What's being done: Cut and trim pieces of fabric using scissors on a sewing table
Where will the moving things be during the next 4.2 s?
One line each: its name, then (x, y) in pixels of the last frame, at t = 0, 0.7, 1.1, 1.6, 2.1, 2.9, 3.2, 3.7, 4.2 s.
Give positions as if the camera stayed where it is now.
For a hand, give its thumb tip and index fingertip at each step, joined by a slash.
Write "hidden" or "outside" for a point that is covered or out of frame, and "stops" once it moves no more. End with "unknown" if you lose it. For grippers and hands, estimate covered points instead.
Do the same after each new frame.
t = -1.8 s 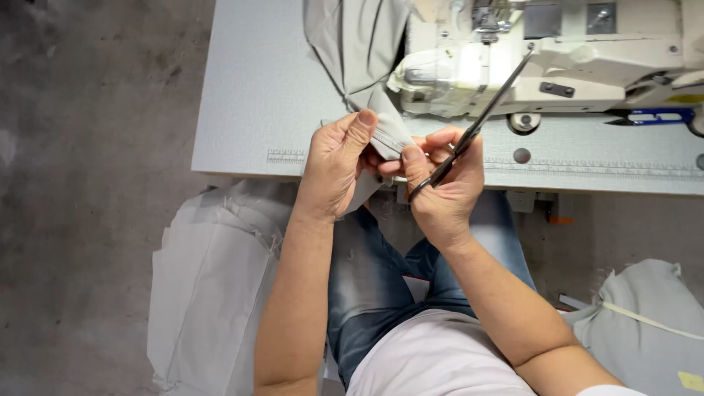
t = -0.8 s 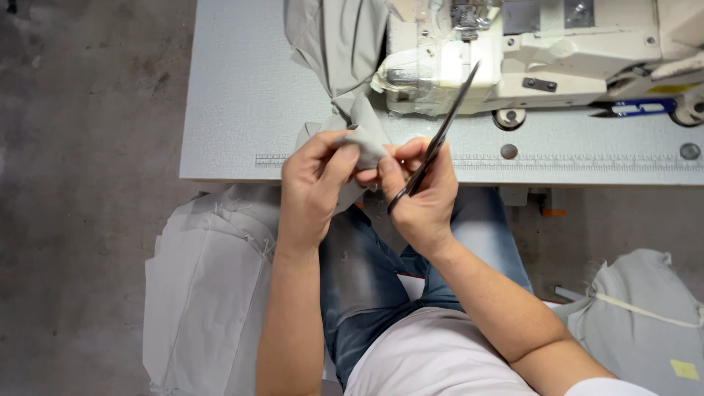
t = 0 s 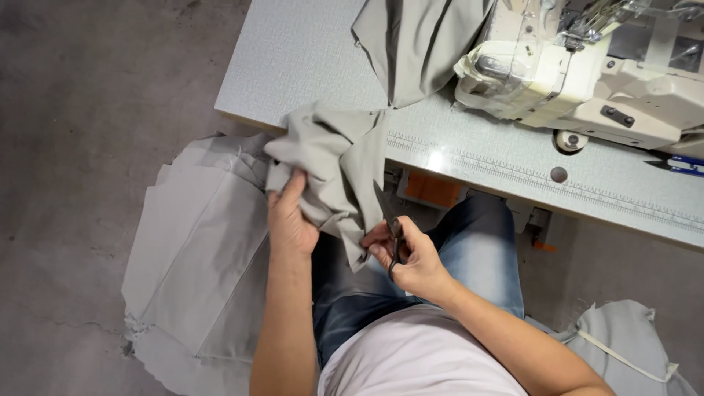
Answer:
black-handled scissors: (393, 225) (393, 198) (370, 178) (355, 197) (308, 262) (245, 320) (238, 349) (293, 207) (387, 136)
light gray fabric piece: (332, 174) (263, 205) (239, 253) (232, 271) (222, 274) (173, 252) (184, 259) stops
left hand: (300, 167)/(292, 156) (264, 261)/(236, 231) (240, 301)/(214, 268) (232, 340)/(219, 329) (248, 318)/(263, 299) (174, 300)/(125, 300) (148, 314)/(82, 317) (151, 370)/(126, 349) (341, 179)/(319, 139)
right hand: (370, 246)/(374, 233) (401, 234)/(381, 187) (382, 191)/(349, 181) (359, 223)/(337, 191) (314, 341)/(301, 270) (273, 326)/(260, 316) (257, 376)/(243, 352) (308, 229)/(296, 197) (409, 173)/(391, 149)

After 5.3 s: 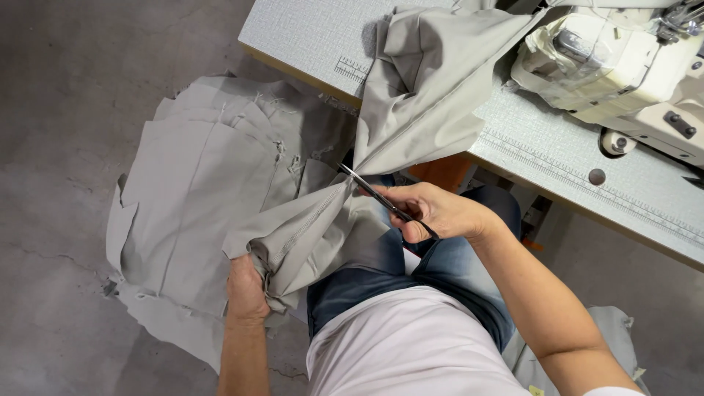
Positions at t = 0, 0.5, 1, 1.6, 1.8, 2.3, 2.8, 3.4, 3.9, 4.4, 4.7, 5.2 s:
black-handled scissors: (385, 202) (389, 204) (419, 161) (492, 123) (502, 123) (477, 103) (261, 178) (288, 179) (299, 165) (323, 199) (339, 202) (475, 122)
light gray fabric piece: (303, 236) (304, 239) (361, 223) (394, 174) (404, 174) (381, 166) (161, 181) (205, 210) (208, 211) (239, 228) (165, 171) (165, 171)
left hand: (288, 249)/(297, 238) (303, 254)/(313, 242) (339, 213)/(353, 202) (328, 156)/(337, 181) (337, 157)/(344, 188) (287, 136)/(303, 125) (53, 340)/(95, 310) (215, 245)/(160, 244) (152, 287)/(185, 270) (199, 278)/(193, 282) (226, 241)/(169, 225) (168, 232)/(171, 227)
right hand: (404, 236)/(364, 193) (400, 250)/(367, 198) (388, 213)/(395, 170) (440, 130)/(454, 140) (450, 124)/(464, 146) (446, 130)/(432, 117) (287, 173)/(238, 167) (286, 200)/(276, 197) (269, 192)/(265, 185) (300, 225)/(293, 201) (348, 210)/(336, 196) (469, 138)/(480, 143)

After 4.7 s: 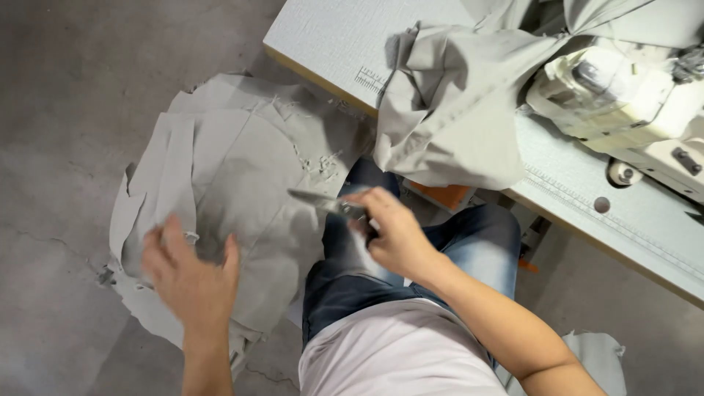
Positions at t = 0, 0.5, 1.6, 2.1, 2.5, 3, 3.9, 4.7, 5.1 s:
black-handled scissors: (345, 209) (485, 142) (371, 214) (342, 197) (346, 201) (314, 182) (269, 85) (300, 231) (276, 258)
light gray fabric piece: (453, 108) (453, 108) (241, 227) (230, 235) (228, 242) (188, 263) (91, 169) (202, 210) (190, 203)
left hand: (228, 238)/(174, 218) (173, 224)/(176, 220) (187, 274)/(182, 257) (181, 285)/(176, 272) (175, 292)/(162, 280) (172, 252)/(204, 216) (83, 155)/(77, 124) (179, 290)/(131, 278) (230, 241)/(204, 212)
right hand: (354, 218)/(343, 203) (478, 158)/(488, 164) (394, 255)/(348, 207) (344, 230)/(316, 180) (333, 242)/(321, 190) (279, 235)/(301, 203) (195, 109)/(226, 66) (288, 260)/(284, 235) (264, 286)/(257, 222)

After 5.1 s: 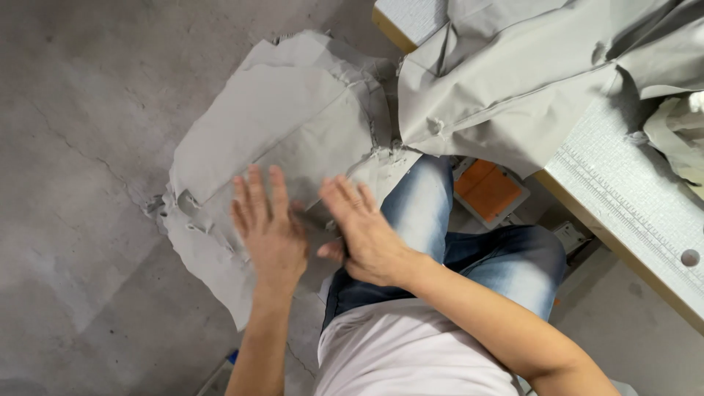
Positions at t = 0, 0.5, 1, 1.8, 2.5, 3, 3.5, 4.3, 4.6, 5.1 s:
black-handled scissors: (333, 229) (417, 173) (534, 141) (461, 199) (445, 188) (442, 184) (431, 212) (363, 220) (329, 233) (327, 244)
light gray fabric piece: (500, 93) (500, 93) (541, 67) (355, 189) (340, 193) (287, 250) (281, 276) (248, 143) (276, 159) (306, 148)
left hand: (291, 202)/(275, 167) (269, 213)/(238, 195) (463, 100)/(438, 107) (274, 214)/(274, 207) (273, 253)/(270, 231) (292, 240)/(299, 226) (320, 231)/(324, 220) (216, 167)/(203, 145) (241, 205)/(215, 184) (279, 263)/(254, 248)
right hand: (315, 253)/(324, 189) (410, 199)/(428, 160) (521, 163)/(539, 158) (477, 230)/(429, 185) (459, 232)/(424, 180) (445, 216)/(415, 169) (412, 291)/(415, 217) (370, 236)/(363, 204) (349, 245)/(338, 228) (328, 277)/(326, 236)

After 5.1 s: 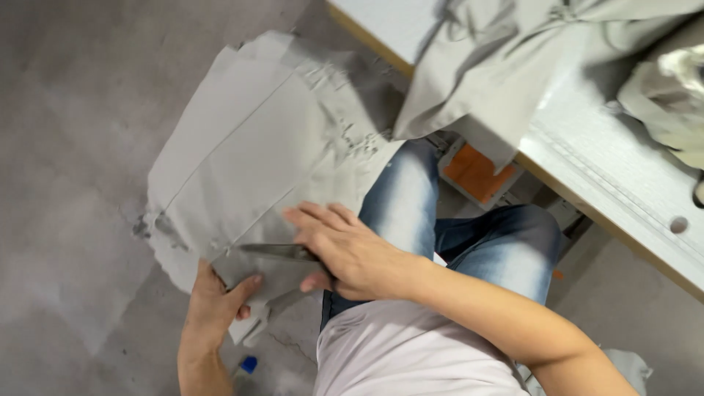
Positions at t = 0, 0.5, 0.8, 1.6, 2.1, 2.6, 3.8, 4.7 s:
black-handled scissors: (299, 253) (519, 111) (500, 160) (432, 212) (423, 206) (395, 261) (292, 273) (546, 116)
light gray fabric piece: (259, 160) (237, 162) (237, 162) (237, 162) (237, 162) (237, 162) hidden hidden
light gray fabric piece: (479, 77) (479, 77) (451, 94) (314, 199) (310, 205) (331, 209) (260, 160) (228, 124)
light gray fabric piece: hidden hidden (482, 73) (482, 73) (482, 73) (482, 73) (482, 73) (476, 48)
left hand: (259, 275)/(233, 262) (338, 229)/(340, 233) (413, 155)/(475, 156) (256, 232)/(250, 217) (253, 238)/(243, 223) (332, 248)/(335, 235) (240, 238)/(211, 228) (395, 117)/(403, 124)
right hand: (301, 287)/(298, 244) (503, 143)/(521, 117) (451, 184)/(470, 169) (442, 248)/(409, 203) (432, 254)/(396, 195) (365, 311)/(380, 253) (299, 283)/(284, 245) (514, 132)/(534, 131)

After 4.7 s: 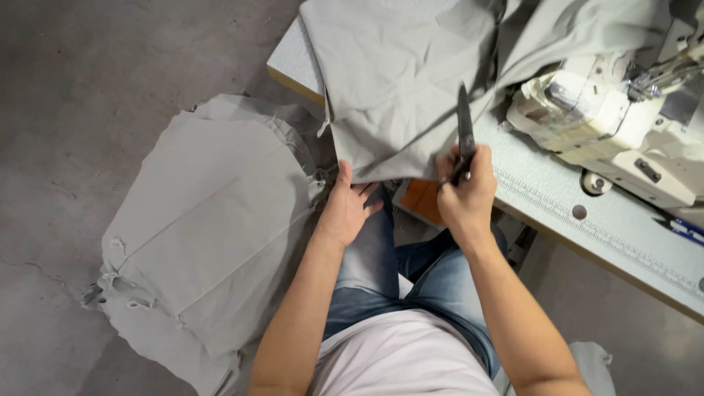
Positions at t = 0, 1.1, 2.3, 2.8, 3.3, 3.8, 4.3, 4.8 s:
black-handled scissors: (465, 141) (393, 217) (340, 281) (433, 218) (241, 298) (252, 286) (346, 224) (436, 147)
light gray fabric piece: (396, 93) (268, 237) (229, 245) (213, 156) (220, 195) (208, 193) (216, 206) (216, 206)
light gray fabric piece: (572, 33) (572, 33) (572, 33) (572, 33) (572, 33) (572, 33) (572, 33) (405, 87)
left hand: (342, 154)/(355, 161) (183, 266)/(175, 248) (284, 263)/(274, 254) (159, 113)/(147, 110) (133, 228)/(129, 220) (251, 262)/(206, 235) (197, 313)/(188, 269) (353, 131)/(375, 148)
right hand: (444, 156)/(459, 153) (404, 247)/(367, 199) (312, 329)/(323, 268) (375, 234)/(406, 203) (256, 313)/(261, 302) (255, 314)/(239, 269) (342, 244)/(340, 216) (430, 166)/(443, 147)

